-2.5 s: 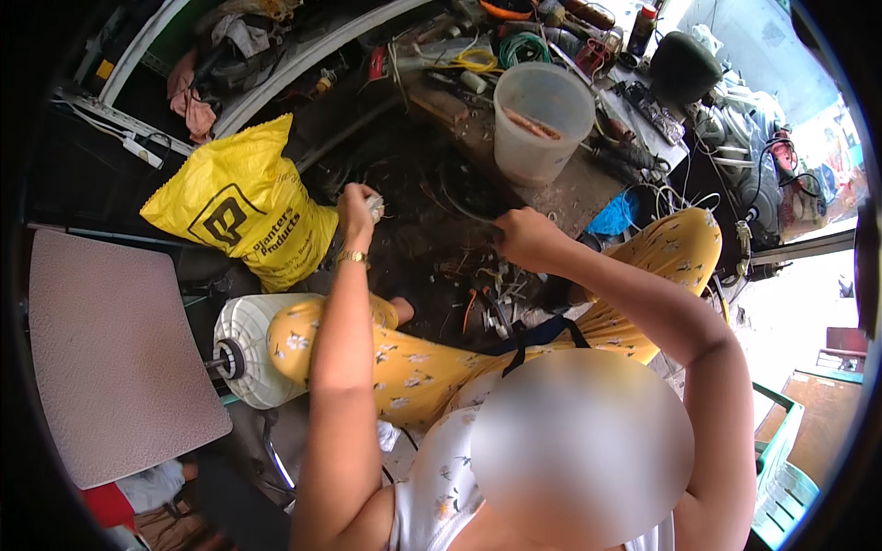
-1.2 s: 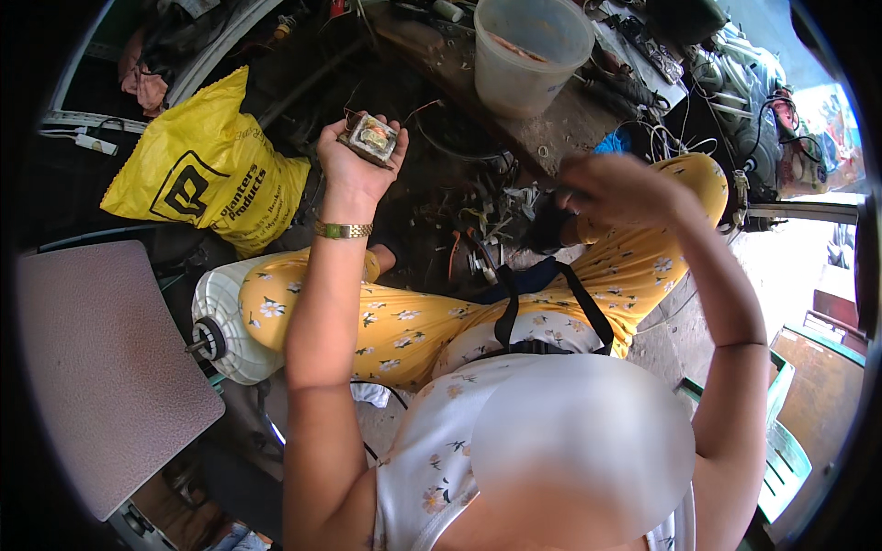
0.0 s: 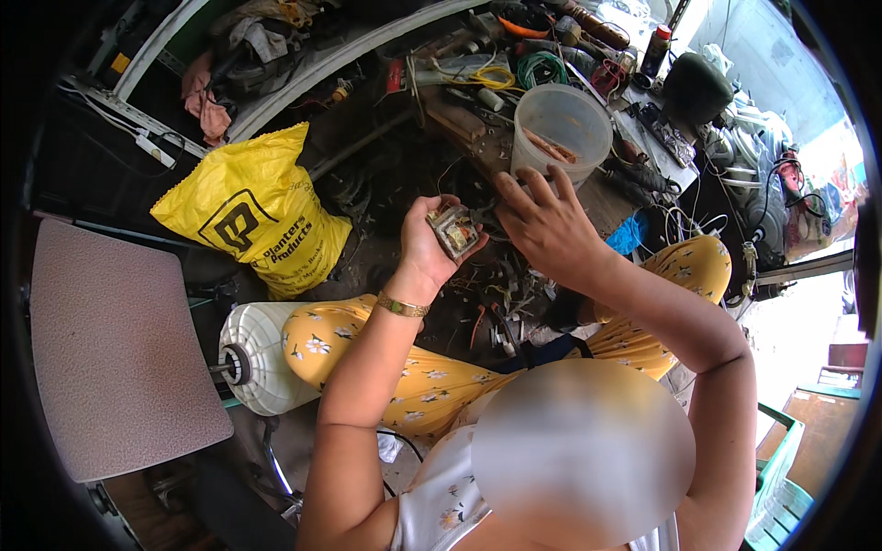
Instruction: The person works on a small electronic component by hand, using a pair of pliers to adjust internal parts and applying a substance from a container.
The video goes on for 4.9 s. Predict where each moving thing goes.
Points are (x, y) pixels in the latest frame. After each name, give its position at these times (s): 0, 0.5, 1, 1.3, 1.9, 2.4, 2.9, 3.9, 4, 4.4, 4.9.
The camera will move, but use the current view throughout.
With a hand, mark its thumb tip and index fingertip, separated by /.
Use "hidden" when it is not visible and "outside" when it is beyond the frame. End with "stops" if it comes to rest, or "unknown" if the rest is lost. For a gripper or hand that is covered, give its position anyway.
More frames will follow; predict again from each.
small metal transformer with copper windings: (455, 231) (435, 207) (437, 218) (435, 215) (435, 229) (455, 224) (460, 229) (453, 225) (455, 229) (456, 227) (483, 244)
dark-handled pliers: (487, 216) (465, 221) (478, 216) (469, 217) (472, 196) (555, 227) (584, 218) stops
left hand: (436, 197)/(451, 201) (417, 181)/(431, 186) (414, 192)/(426, 198) (411, 193)/(423, 194) (406, 201)/(420, 204) (422, 186)/(449, 197) (427, 188)/(454, 203) (397, 200)/(426, 193) (398, 205)/(427, 197) (402, 208)/(425, 195) (452, 197)/(484, 204)
right hand: (515, 230)/(509, 213) (476, 237)/(480, 228) (506, 243)/(499, 222) (487, 239)/(483, 219) (474, 222)/(491, 207) (555, 233)/(557, 215) (483, 223)/(479, 209) (473, 227)/(472, 231) (476, 227)/(473, 231) (476, 228)/(475, 235) (510, 222)/(508, 204)

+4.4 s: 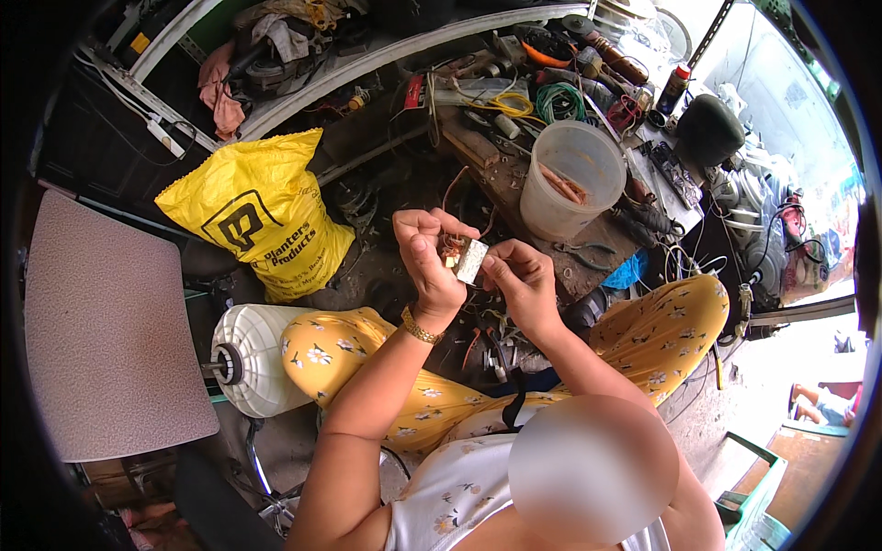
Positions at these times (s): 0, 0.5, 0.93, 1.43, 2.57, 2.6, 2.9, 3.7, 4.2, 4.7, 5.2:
small metal transformer with copper windings: (464, 258) (489, 276) (497, 271) (482, 241) (483, 251) (485, 253) (487, 254) (466, 223) (462, 228) (467, 241) (514, 253)
left hand: (415, 236)/(437, 223) (465, 229)/(494, 235) (488, 212)/(504, 213) (460, 191)/(486, 211) (465, 189)/(486, 197) (469, 189)/(491, 199) (473, 194)/(498, 204) (432, 180)/(469, 197) (428, 185)/(459, 201) (416, 209)/(451, 184) (539, 284)/(521, 205)
right hand: (484, 259)/(482, 266) (519, 257)/(518, 239) (518, 248)/(509, 232) (588, 151)/(588, 146) (527, 245)/(524, 236) (529, 235)/(524, 226) (514, 239)/(506, 226) (519, 238)/(516, 217) (494, 248)/(493, 235) (482, 253)/(487, 250) (522, 233)/(506, 218)

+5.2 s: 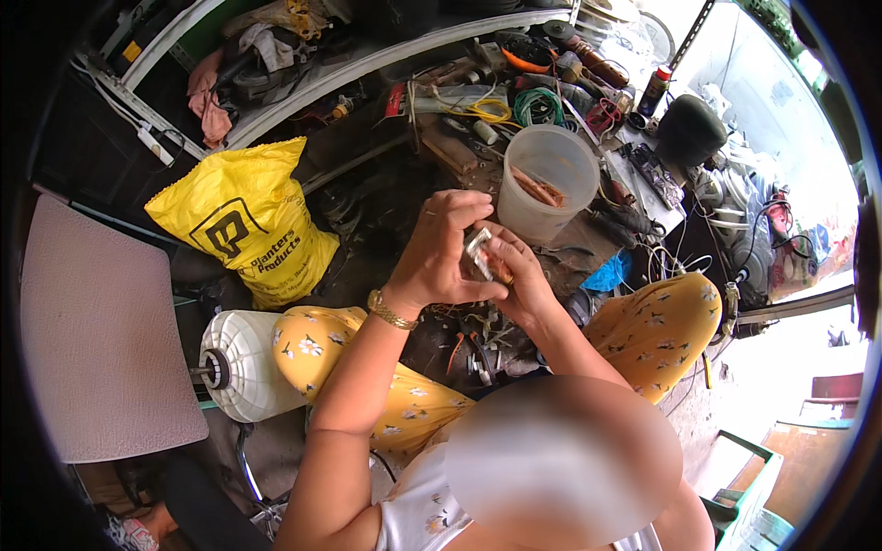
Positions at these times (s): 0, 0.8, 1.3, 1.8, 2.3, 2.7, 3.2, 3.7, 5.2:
small metal transformer with copper windings: (485, 256) (457, 242) (461, 240) (455, 235) (455, 233) (455, 232) (452, 231) (435, 212) (375, 187)
left hand: (509, 285)/(488, 208) (466, 259)/(453, 216) (464, 266)/(458, 216) (458, 259)/(452, 214) (458, 255)/(452, 213) (463, 255)/(457, 209) (461, 247)/(459, 212) (423, 212)/(434, 188) (361, 186)/(368, 174)
right hand: (493, 237)/(478, 222) (490, 260)/(493, 255) (484, 231)/(488, 226) (491, 232)/(493, 227) (491, 233)/(495, 223) (489, 238)/(487, 222) (474, 225)/(472, 213) (459, 242)/(471, 218) (469, 233)/(458, 226)

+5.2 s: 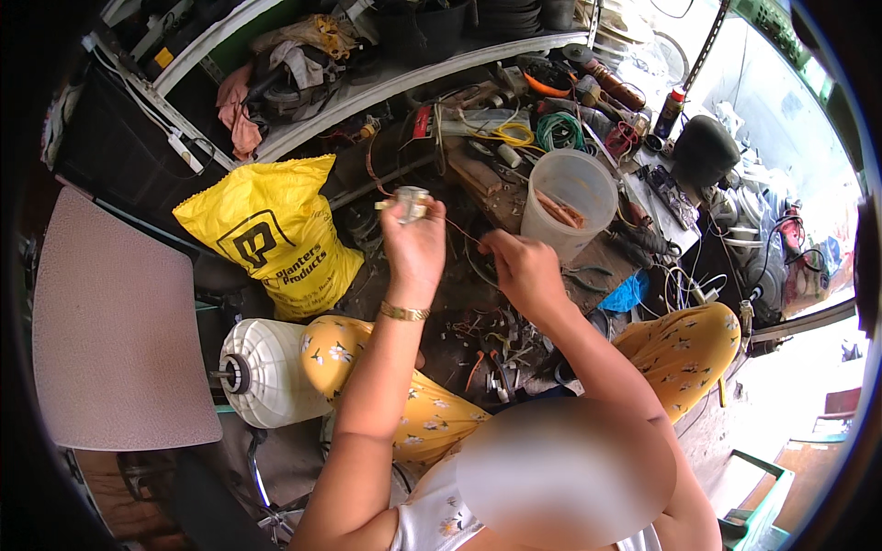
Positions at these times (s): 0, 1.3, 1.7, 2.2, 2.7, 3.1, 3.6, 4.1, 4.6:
small metal transformer with copper windings: (409, 205) (441, 210) (454, 211) (464, 222) (454, 221) (466, 221) (462, 219) (458, 217) (463, 225)
left hand: (396, 203)/(404, 192) (430, 208)/(439, 196) (462, 226)/(449, 187) (474, 244)/(460, 195) (479, 234)/(461, 197) (469, 231)/(459, 196) (469, 226)/(464, 198) (439, 206)/(459, 193) (444, 212)/(469, 202)
right hand: (498, 252)/(488, 244) (465, 224)/(463, 211) (498, 233)/(509, 195) (478, 214)/(478, 205) (477, 222)/(477, 205) (468, 207)/(466, 199) (476, 215)/(474, 211) (483, 227)/(485, 210) (474, 217)/(480, 206)

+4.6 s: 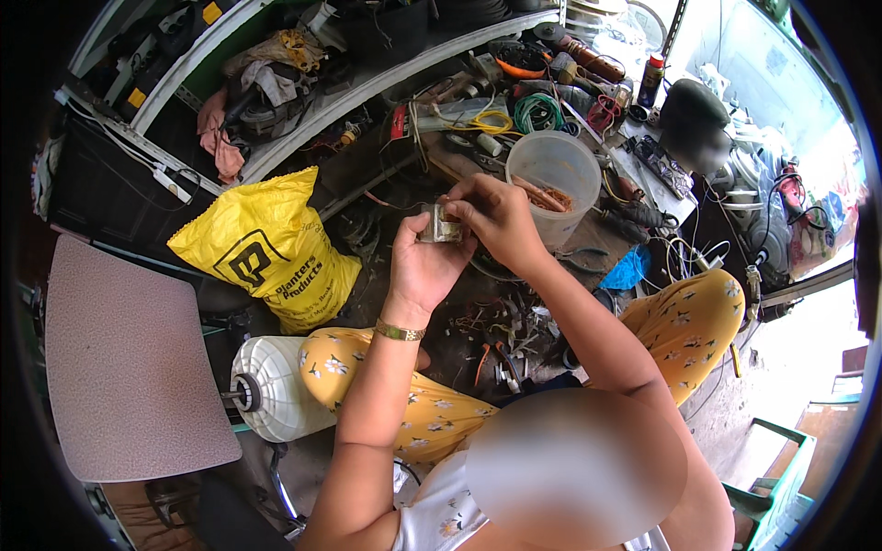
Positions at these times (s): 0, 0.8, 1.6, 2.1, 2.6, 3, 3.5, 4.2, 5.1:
small metal transformer with copper windings: (441, 223) (436, 232) (411, 222) (435, 228) (435, 234) (442, 236) (455, 239) (448, 233) (457, 243)
left hand: (419, 213)/(444, 199) (407, 228)/(440, 199) (383, 219)/(408, 197) (407, 221)/(440, 199) (415, 235)/(432, 206) (424, 230)/(442, 210) (432, 225)/(455, 217) (425, 217)/(446, 216) (470, 264)/(447, 207)
right hand: (450, 214)/(455, 202) (462, 246)/(459, 230) (521, 236)/(525, 226) (481, 225)/(480, 211) (459, 233)/(466, 226) (462, 237)/(473, 224) (474, 235)/(481, 224) (473, 253)/(477, 257) (482, 239)/(474, 240)

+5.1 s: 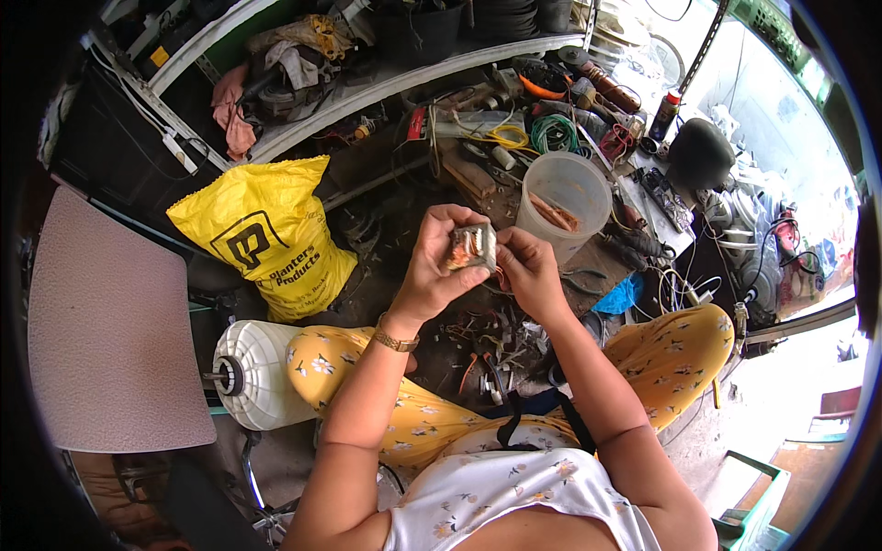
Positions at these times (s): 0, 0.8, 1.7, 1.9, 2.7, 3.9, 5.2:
small metal transformer with copper windings: (471, 248) (467, 242) (465, 247) (465, 247) (461, 244) (455, 234) (442, 227)
left hand: (485, 270)/(468, 212) (482, 252)/(469, 209) (479, 255)/(464, 215) (479, 255)/(462, 218) (475, 257)/(457, 214) (434, 218)/(456, 205) (413, 211)/(430, 203)
right hand: (494, 247)/(485, 248) (488, 259)/(491, 253) (503, 253)/(505, 239) (495, 248)/(499, 237) (487, 255)/(488, 243) (485, 242)/(491, 215) (561, 179)/(562, 167)

